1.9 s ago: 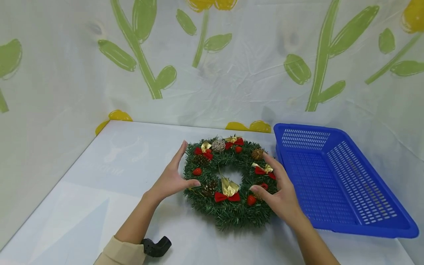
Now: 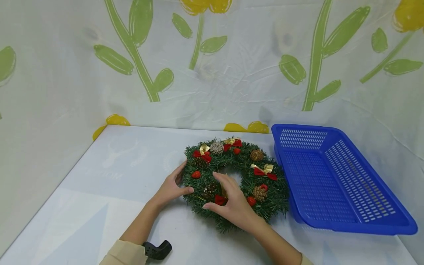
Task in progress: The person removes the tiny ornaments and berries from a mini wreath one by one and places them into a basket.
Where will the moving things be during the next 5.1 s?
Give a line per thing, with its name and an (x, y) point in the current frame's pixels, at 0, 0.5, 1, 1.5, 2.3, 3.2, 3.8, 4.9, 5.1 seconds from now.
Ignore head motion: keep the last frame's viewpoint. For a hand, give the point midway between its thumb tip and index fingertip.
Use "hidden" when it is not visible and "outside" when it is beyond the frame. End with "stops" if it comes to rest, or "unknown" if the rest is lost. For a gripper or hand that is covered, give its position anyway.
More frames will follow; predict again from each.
dark white-tipped pine cone: (209, 191) (209, 191) (209, 191) (209, 191) (207, 193) (211, 187) (216, 183) (259, 159) (266, 155)
right hand: (207, 190) (206, 190) (206, 192) (204, 196) (204, 196) (210, 189) (217, 183) (261, 161) (267, 155)

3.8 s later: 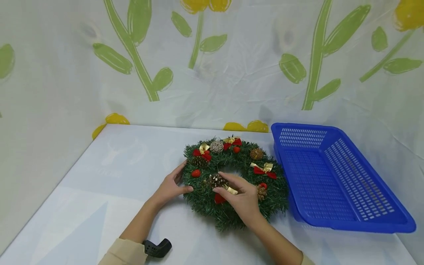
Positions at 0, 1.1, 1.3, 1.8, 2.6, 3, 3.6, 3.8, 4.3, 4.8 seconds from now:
dark white-tipped pine cone: (215, 182) (259, 158) (266, 154) (273, 151) (290, 141) (292, 140) (299, 149) (302, 153) (300, 152) (298, 152)
right hand: (216, 182) (261, 160) (267, 154) (275, 149) (293, 140) (295, 140) (300, 149) (303, 153) (304, 152) (300, 152)

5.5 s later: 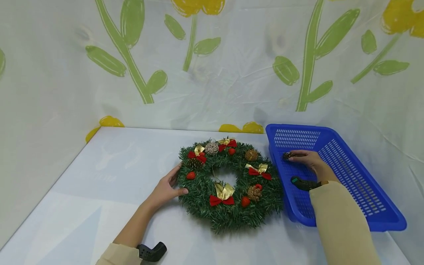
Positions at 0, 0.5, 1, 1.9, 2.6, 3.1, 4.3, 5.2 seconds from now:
right hand: (289, 156) (288, 154) (290, 147) (288, 134) (288, 134) (278, 141) (263, 169) (251, 202)

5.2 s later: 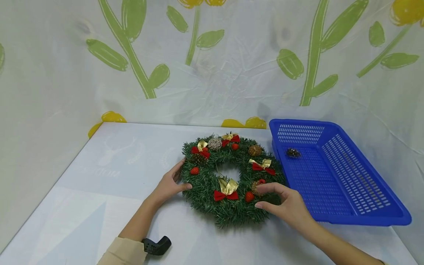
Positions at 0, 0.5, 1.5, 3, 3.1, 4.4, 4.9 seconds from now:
red berry ornament: (249, 197) (249, 197) (250, 199) (252, 199) (253, 199) (276, 175) (286, 167)
right hand: (256, 198) (250, 200) (247, 201) (249, 200) (250, 200) (274, 175) (283, 166)

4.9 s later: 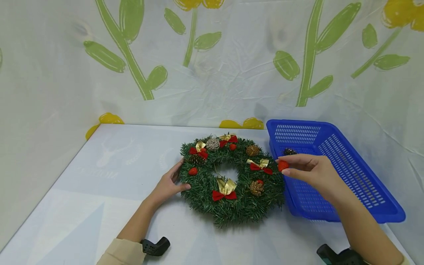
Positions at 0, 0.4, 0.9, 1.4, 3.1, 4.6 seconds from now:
red berry ornament: (283, 166) (290, 156) (292, 147) (298, 140) (306, 135) (304, 152)
right hand: (280, 166) (286, 156) (290, 147) (296, 139) (303, 136) (303, 152)

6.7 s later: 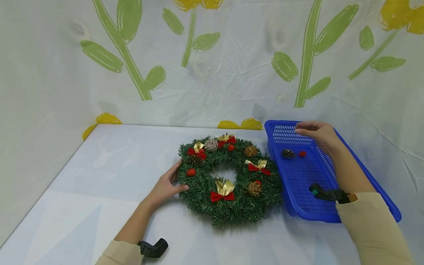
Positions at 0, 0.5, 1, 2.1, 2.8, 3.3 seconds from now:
right hand: (295, 128) (295, 128) (289, 136) (275, 159) (258, 175) (250, 180)

